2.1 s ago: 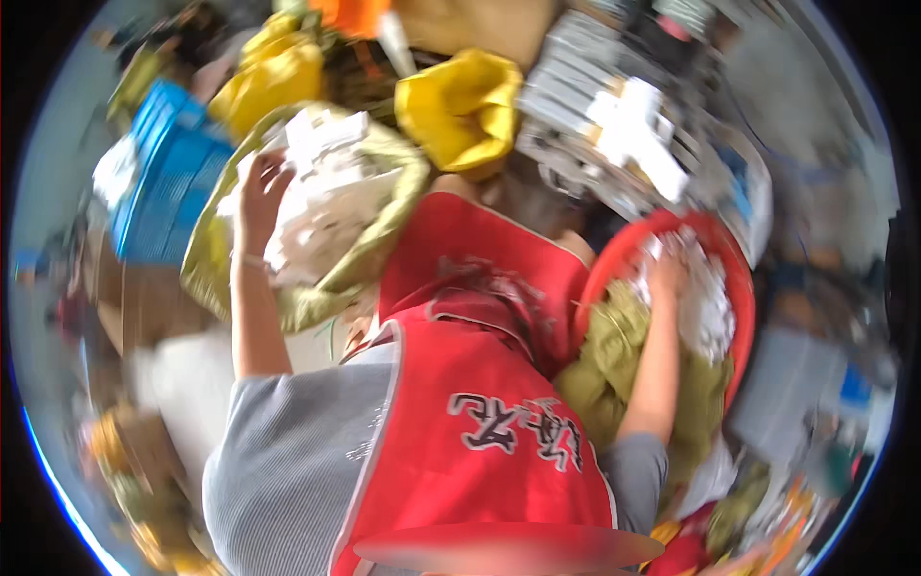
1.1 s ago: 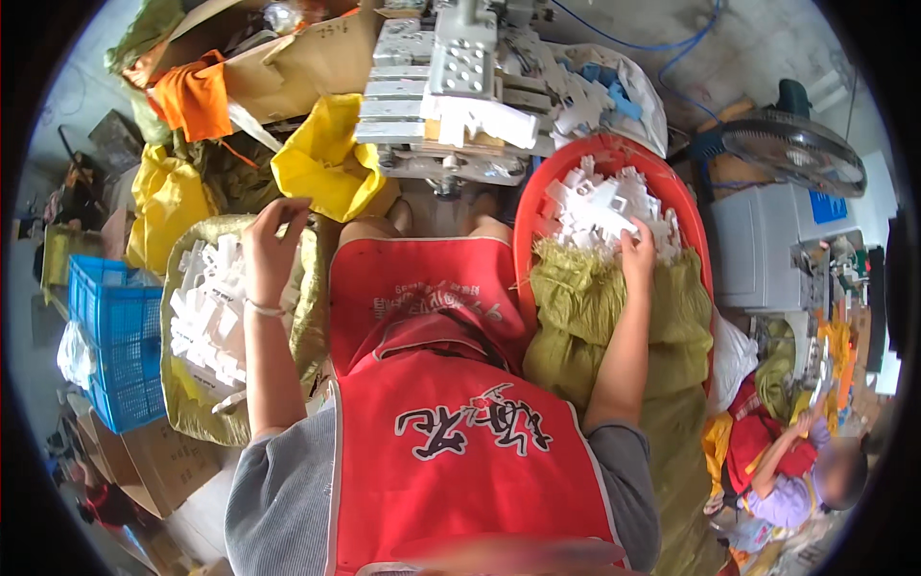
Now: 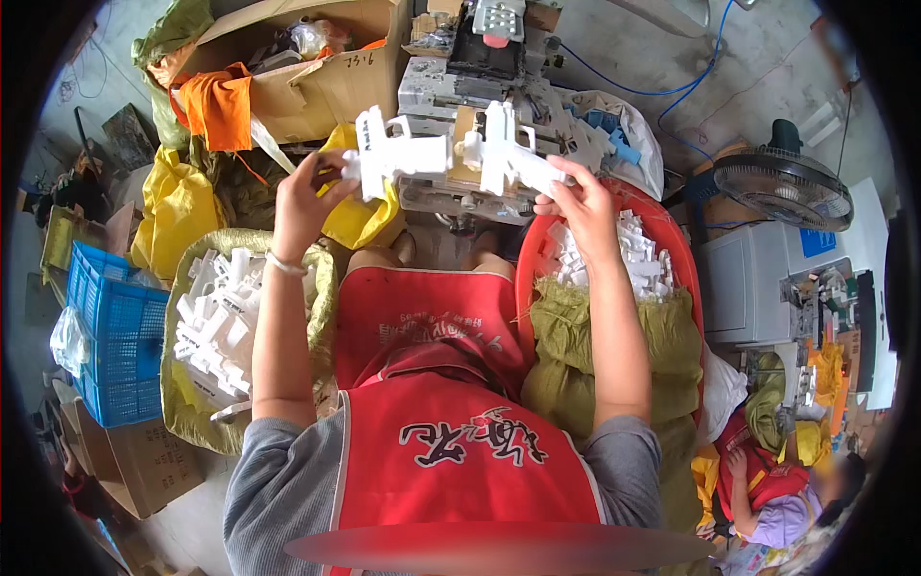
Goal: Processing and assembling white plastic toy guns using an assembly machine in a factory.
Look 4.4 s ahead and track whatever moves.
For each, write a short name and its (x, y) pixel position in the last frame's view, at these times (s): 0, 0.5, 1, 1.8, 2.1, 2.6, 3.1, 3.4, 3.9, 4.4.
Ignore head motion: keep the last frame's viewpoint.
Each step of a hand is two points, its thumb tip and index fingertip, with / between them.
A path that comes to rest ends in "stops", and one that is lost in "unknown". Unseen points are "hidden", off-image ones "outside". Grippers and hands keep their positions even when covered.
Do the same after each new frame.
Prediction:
white plastic toy gun: (391, 154) (321, 208) (263, 262) hidden hidden hidden hidden hidden hidden hidden
white plastic toy gun: (509, 154) (491, 153) (491, 153) (491, 153) (491, 153) (487, 145) (360, 171) (346, 187) (293, 220) (211, 317)
white plastic toy gun: hidden hidden hidden (609, 264) (618, 266) (624, 214) (498, 149) (491, 150) stops
left hand: (350, 183)/(341, 166) (284, 244)/(277, 226) (242, 302)/(230, 288) (328, 231)/(324, 221) (378, 186)/(378, 172) (445, 150)/(441, 126) (325, 198)/(314, 185) (302, 218)/(295, 198) (256, 253)/(248, 242) (191, 354)/(180, 346)
right hand: (557, 183)/(553, 160) (598, 202)/(599, 188) (556, 245)/(563, 224) (617, 275)/(629, 261) (627, 282)/(635, 268) (640, 235)/(648, 220) (528, 177)/(526, 150) (560, 190)/(557, 160) (601, 256)/(607, 238) (586, 248)/(594, 222)

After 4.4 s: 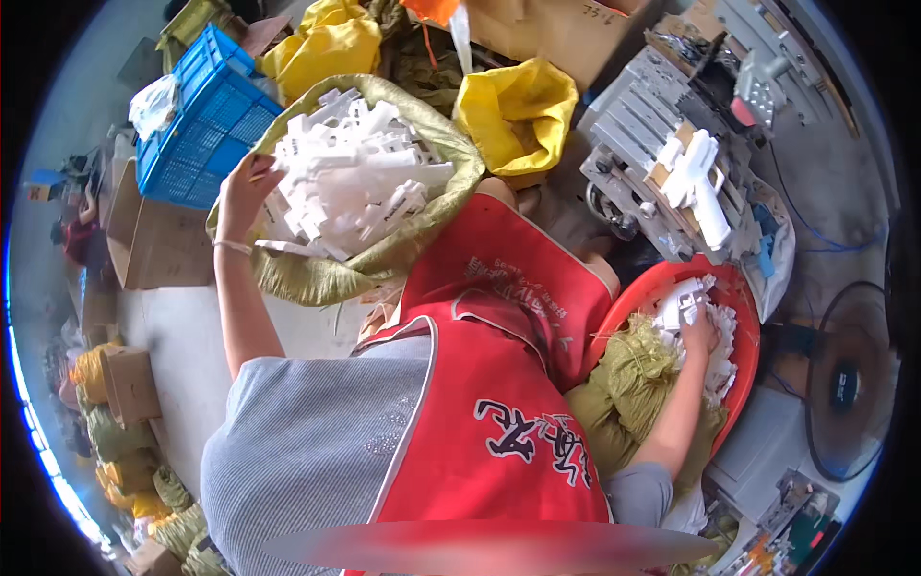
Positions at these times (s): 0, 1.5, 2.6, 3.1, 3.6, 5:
white plastic toy gun: (696, 181) (703, 175) (465, 113) hidden hidden hidden
white plastic toy gun: (686, 301) (762, 304) (695, 182) (695, 182) (695, 182) (614, 104)
white plastic toy gun: hidden hidden (689, 321) (737, 306) (637, 319) (673, 176)
left hand: (276, 171)/(270, 157) (657, 150)/(670, 129) (390, 136)/(386, 119) (355, 126)/(357, 116) (635, 330)/(663, 290) (561, 105)/(565, 87)
right hand: (681, 314)/(701, 297) (747, 344)/(761, 328) (667, 329)/(686, 313) (756, 332)/(762, 325) (714, 330)/(723, 315) (701, 226)/(714, 190)

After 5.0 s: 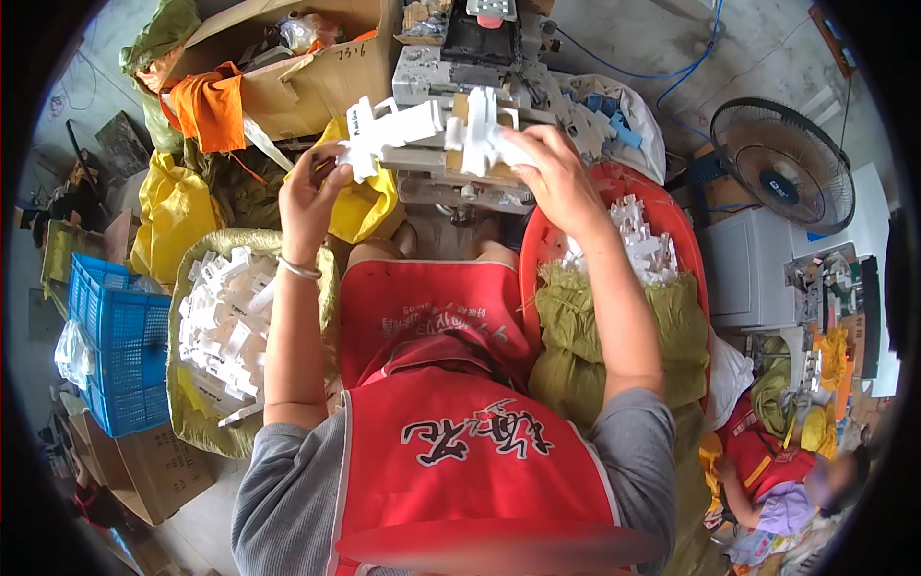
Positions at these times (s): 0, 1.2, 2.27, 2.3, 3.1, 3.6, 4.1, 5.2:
white plastic toy gun: (489, 137) (498, 127) (481, 129) (478, 130) (307, 219) (214, 290) hidden hidden
white plastic toy gun: hidden (595, 217) (629, 188) (619, 182) (486, 134) stops
white plastic toy gun: hidden hidden hidden hidden hidden hidden (600, 243) (631, 192)
left hand: (345, 167)/(340, 148) (213, 286)/(208, 278) (444, 145)/(440, 112) (439, 145)/(434, 112) (284, 254)/(278, 237) (204, 343)/(192, 332) (187, 324)/(185, 315) (446, 145)/(441, 107)
right hand: (524, 166)/(511, 129) (609, 234)/(613, 218) (632, 227)/(631, 201) (629, 221)/(627, 194) (587, 194)/(587, 183) (563, 243)/(566, 235) (620, 250)/(621, 236) (641, 234)/(642, 213)

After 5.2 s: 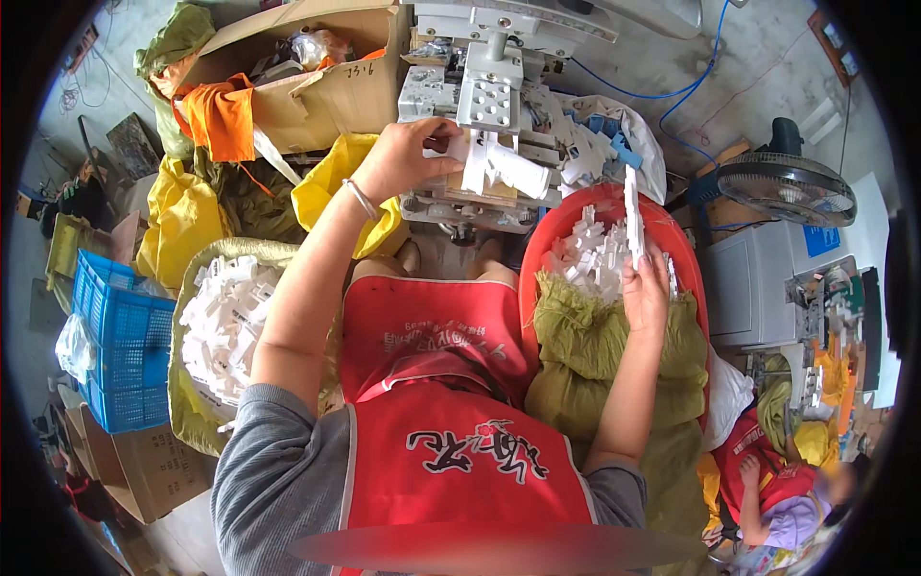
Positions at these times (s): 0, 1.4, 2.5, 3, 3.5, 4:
white plastic toy gun: (633, 216) (502, 165) (502, 165) (502, 165) (497, 162) (500, 157)
left hand: (456, 166)/(452, 129) (248, 273)/(242, 257) (274, 251)/(275, 242) (341, 213)/(341, 203) (454, 167)/(459, 139) (456, 165)/(459, 141)
right hand: (642, 258)/(644, 237) (640, 266)/(640, 258) (607, 285)/(623, 265) (601, 282)/(610, 259) (597, 279)/(612, 254) (605, 275)/(623, 262)

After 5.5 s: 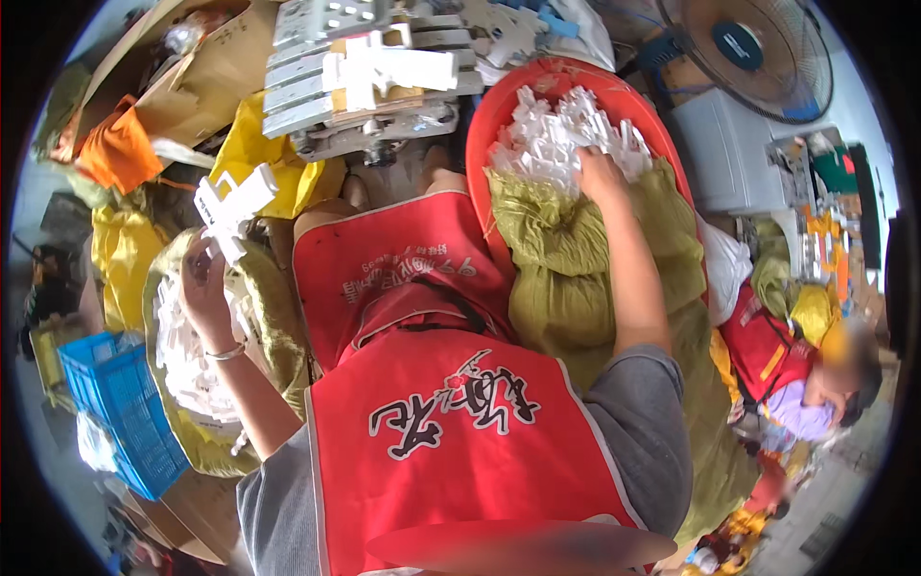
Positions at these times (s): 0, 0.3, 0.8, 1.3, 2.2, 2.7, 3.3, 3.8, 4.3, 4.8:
white plastic toy gun: (233, 209) (177, 277) hidden hidden hidden hidden hidden hidden hidden hidden
white plastic toy gun: (383, 69) (383, 69) (383, 69) (387, 63) (213, 184) (182, 269) hidden hidden hidden hidden
white plastic toy gun: hidden hidden (610, 121) (587, 77) (393, 65) (393, 65) (393, 65) (393, 65) (342, 33) (246, 167)
white plastic toy gun: hidden hidden hidden hidden hidden hidden hidden (620, 129) (527, 40) (380, 64)
left hand: (214, 260)/(204, 245) (184, 321)/(169, 313) (176, 321)/(165, 312) (343, 90)/(337, 56) (200, 236)/(191, 220) (188, 310)/(174, 301) (173, 363)/(163, 356) (260, 155)/(253, 136) (293, 86)/(281, 60) (222, 227)/(206, 205)
right hand: (576, 172)/(576, 154) (566, 177)/(545, 150) (630, 147)/(632, 120) (613, 123)/(617, 98) (571, 85)/(569, 75) (584, 152)/(576, 130) (581, 144)/(570, 119) (648, 140)/(645, 123) (577, 80)/(566, 55) (454, 71)/(445, 46)

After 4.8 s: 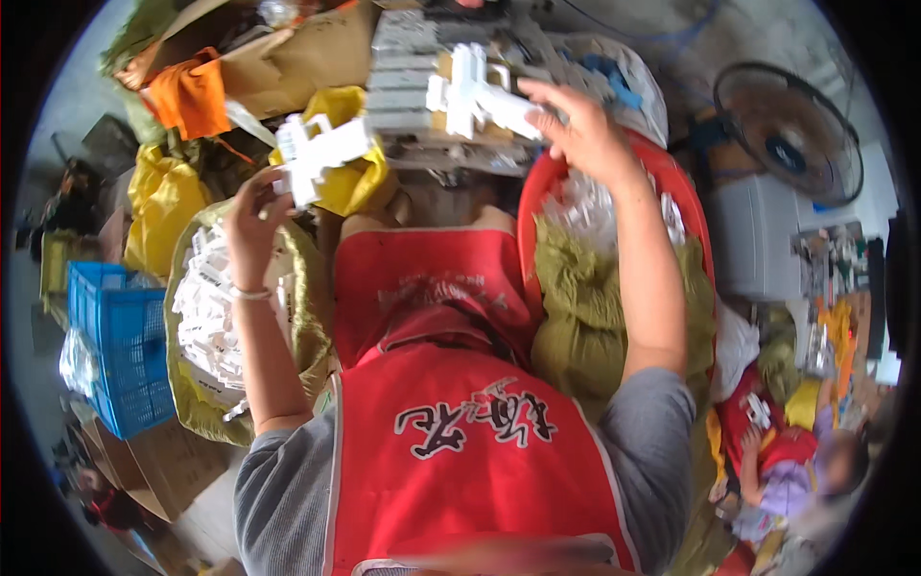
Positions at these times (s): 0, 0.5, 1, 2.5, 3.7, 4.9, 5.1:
white plastic toy gun: (317, 153) (204, 240) (230, 278) hidden hidden hidden hidden
white plastic toy gun: (478, 96) (469, 98) (469, 98) (427, 53) (267, 183) hidden hidden
white plastic toy gun: hidden hidden hidden (579, 92) (479, 99) stops
white plastic toy gun: hidden hidden hidden hidden hidden (644, 217) (660, 179)
left hand: (282, 201)/(272, 176) (194, 285)/(186, 270) (192, 369)/(178, 359) (386, 90)/(381, 70) (241, 226)/(236, 212) (324, 162)/(324, 151) (400, 117)/(400, 95)
right hand: (535, 120)/(530, 94) (587, 227)/(606, 218) (600, 227)/(593, 212) (590, 144)/(601, 103) (597, 198)/(596, 184) (671, 237)/(671, 224) (674, 218)/(674, 199)

